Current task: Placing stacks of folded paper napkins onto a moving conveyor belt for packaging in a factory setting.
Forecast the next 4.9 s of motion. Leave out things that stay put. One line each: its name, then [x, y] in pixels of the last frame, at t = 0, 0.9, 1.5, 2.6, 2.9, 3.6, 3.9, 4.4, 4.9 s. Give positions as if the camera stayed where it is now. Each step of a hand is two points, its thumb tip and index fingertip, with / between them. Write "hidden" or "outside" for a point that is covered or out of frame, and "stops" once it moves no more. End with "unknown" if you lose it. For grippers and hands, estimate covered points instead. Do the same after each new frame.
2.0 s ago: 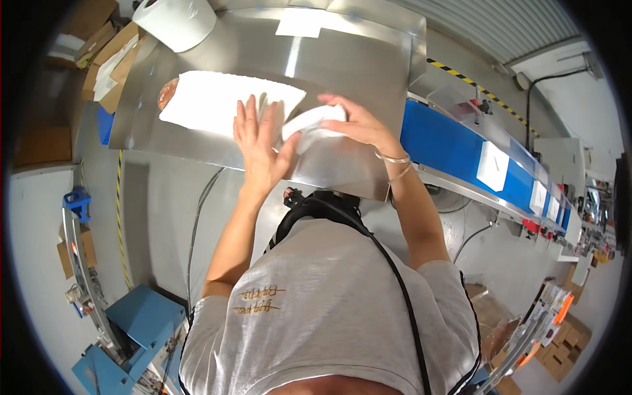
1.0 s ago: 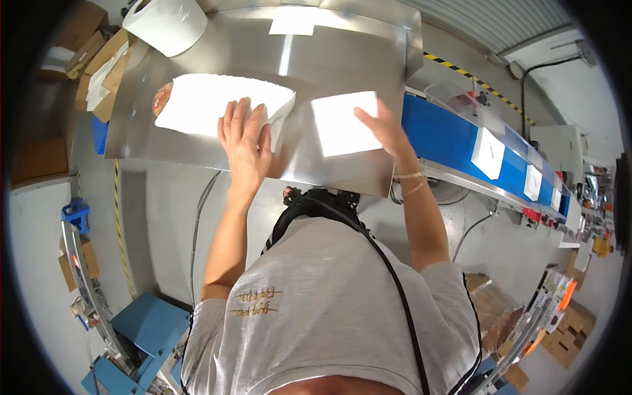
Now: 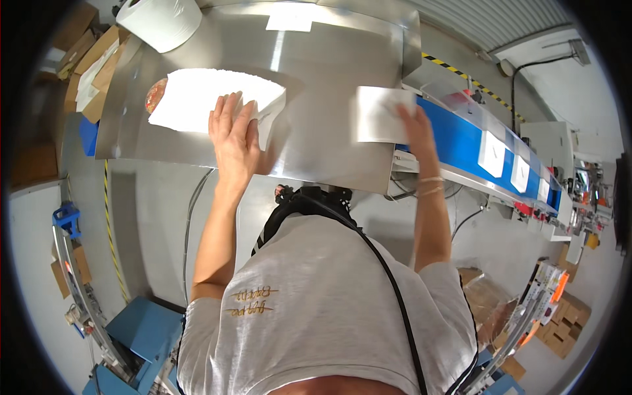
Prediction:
white folded napkin stack: [383, 115] [548, 192] [548, 192] [548, 192] [548, 192] hidden hidden hidden hidden
white folded napkin stack: hidden [371, 114] [529, 172] [529, 172] [529, 172] [529, 172] [529, 172] hidden hidden
white folded napkin stack: hidden hidden [242, 102] [531, 167] [531, 167] [531, 167] [531, 167] [531, 167] hidden
white folded napkin stack: hidden hidden hidden [305, 106] [428, 121] [521, 149] stops
white folded napkin stack: hidden hidden hidden hidden hidden [348, 93] [450, 102] stops
white folded napkin stack: hidden hidden hidden hidden hidden hidden hidden [267, 89] [541, 180]
left hand: [252, 124]/[253, 103] [249, 121]/[246, 101] [256, 120]/[245, 96] [235, 118]/[228, 95] [231, 117]/[235, 102] [215, 113]/[215, 96] [221, 115]/[224, 100] [215, 112]/[207, 91] [213, 115]/[216, 100]
right hand: [399, 108]/[398, 108] [403, 117]/[399, 104] [288, 114]/[285, 95] [328, 101]/[328, 97] [424, 115]/[444, 108] [398, 116]/[382, 100] [401, 102]/[421, 87] [314, 93]/[318, 86] [397, 102]/[419, 89]

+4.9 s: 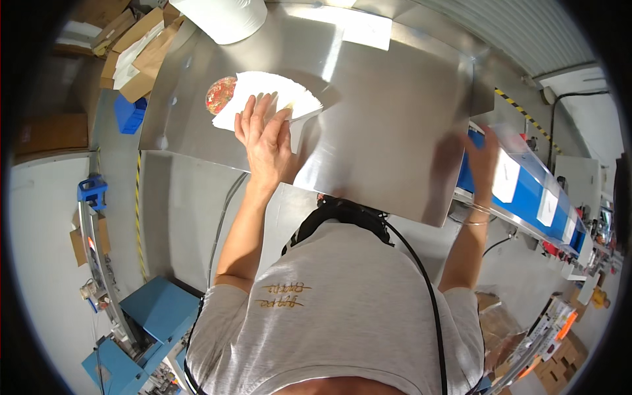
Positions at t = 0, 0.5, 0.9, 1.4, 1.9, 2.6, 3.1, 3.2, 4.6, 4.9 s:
white folded napkin stack: hidden [377, 106] [457, 153] [487, 159] [563, 245] [563, 245] [563, 245] [563, 245] hidden hidden
white folded napkin stack: hidden hidden hidden hidden [326, 135] [497, 172] [536, 209] [536, 209] hidden hidden
white folded napkin stack: hidden hidden hidden hidden hidden hidden [289, 112] [283, 114] [577, 241] hidden
white folded napkin stack: hidden hidden hidden hidden hidden hidden hidden hidden [516, 181] [548, 207]
batch of white folded napkins: [267, 100] [267, 100] [267, 100] [267, 100] [267, 100] [267, 100] [267, 100] [267, 100] [432, 168] [425, 167]
left hand: [283, 126]/[288, 112] [290, 131]/[288, 113] [269, 122]/[267, 98] [268, 123]/[274, 105] [278, 129]/[284, 115] [267, 122]/[271, 104] [272, 126]/[282, 111] [270, 127]/[281, 113] [412, 184]/[410, 160] [405, 186]/[417, 173]
right hand: [461, 136]/[482, 125] [319, 121]/[323, 104] [385, 134]/[391, 112] [491, 158]/[489, 159] [317, 122]/[314, 92] [502, 162]/[522, 165] [310, 115]/[312, 83] [307, 115]/[305, 84] [518, 174]/[529, 174] [460, 183]/[473, 156]

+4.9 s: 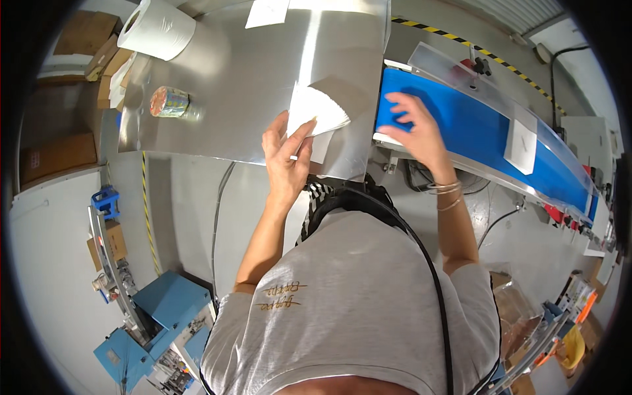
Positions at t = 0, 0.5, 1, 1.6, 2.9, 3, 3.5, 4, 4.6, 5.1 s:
white folded napkin stack: hidden [351, 124] [471, 122] [588, 205] [588, 205] [588, 205] hidden hidden hidden hidden
white folded napkin stack: hidden hidden hidden hidden [483, 130] [502, 139] [550, 176] [550, 176] [550, 176] hidden
batch of white folded napkins: [316, 116] [317, 105] [312, 110] [310, 128] [326, 120] [339, 123] [346, 132] [502, 137] [579, 215] [579, 215]
left hand: [308, 141]/[312, 124] [311, 141]/[316, 125] [294, 132]/[297, 114] [297, 131]/[298, 115] [294, 136]/[292, 113] [307, 138]/[310, 117] [303, 145]/[307, 124] [331, 118]/[331, 88] [387, 138]/[398, 130] [374, 171]/[383, 169]
right hand: [385, 129]/[393, 96] [342, 133]/[334, 109] [482, 125]/[482, 117] [340, 130]/[347, 86] [482, 117]/[489, 126] [494, 126]/[517, 126] [332, 141]/[322, 99] [470, 108]/[467, 108] [503, 199]/[516, 204] [361, 182]/[362, 181]

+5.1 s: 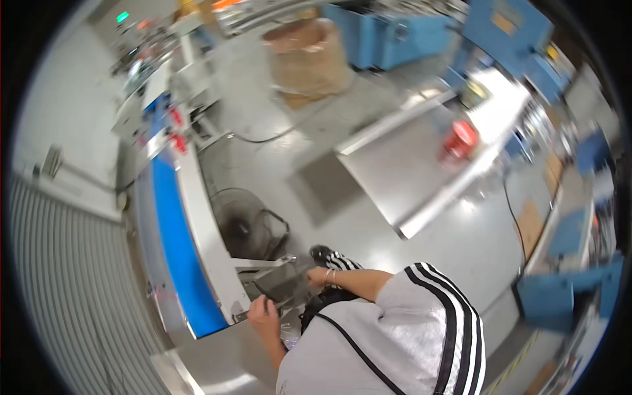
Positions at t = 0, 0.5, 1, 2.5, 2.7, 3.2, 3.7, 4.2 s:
red can: [460, 140] [460, 140] [488, 150] [463, 124] stops
long row of white napkins: [497, 111] [497, 111] [497, 111] [521, 130] [535, 126] [526, 121] [518, 136] [518, 127]
left hand: [276, 291]/[270, 286] [258, 283]/[249, 279] [460, 177]/[463, 155] [488, 156]/[464, 152] [489, 158]/[466, 153] [487, 152]/[465, 150] [494, 156]/[472, 159] [485, 151]/[466, 145]
right hand: [319, 274]/[319, 272] [397, 276]/[396, 274] [481, 163]/[484, 149] [533, 137]/[534, 128] [534, 137]/[535, 128] [529, 132]/[527, 127] [527, 133]/[524, 137] [525, 133]/[517, 130]

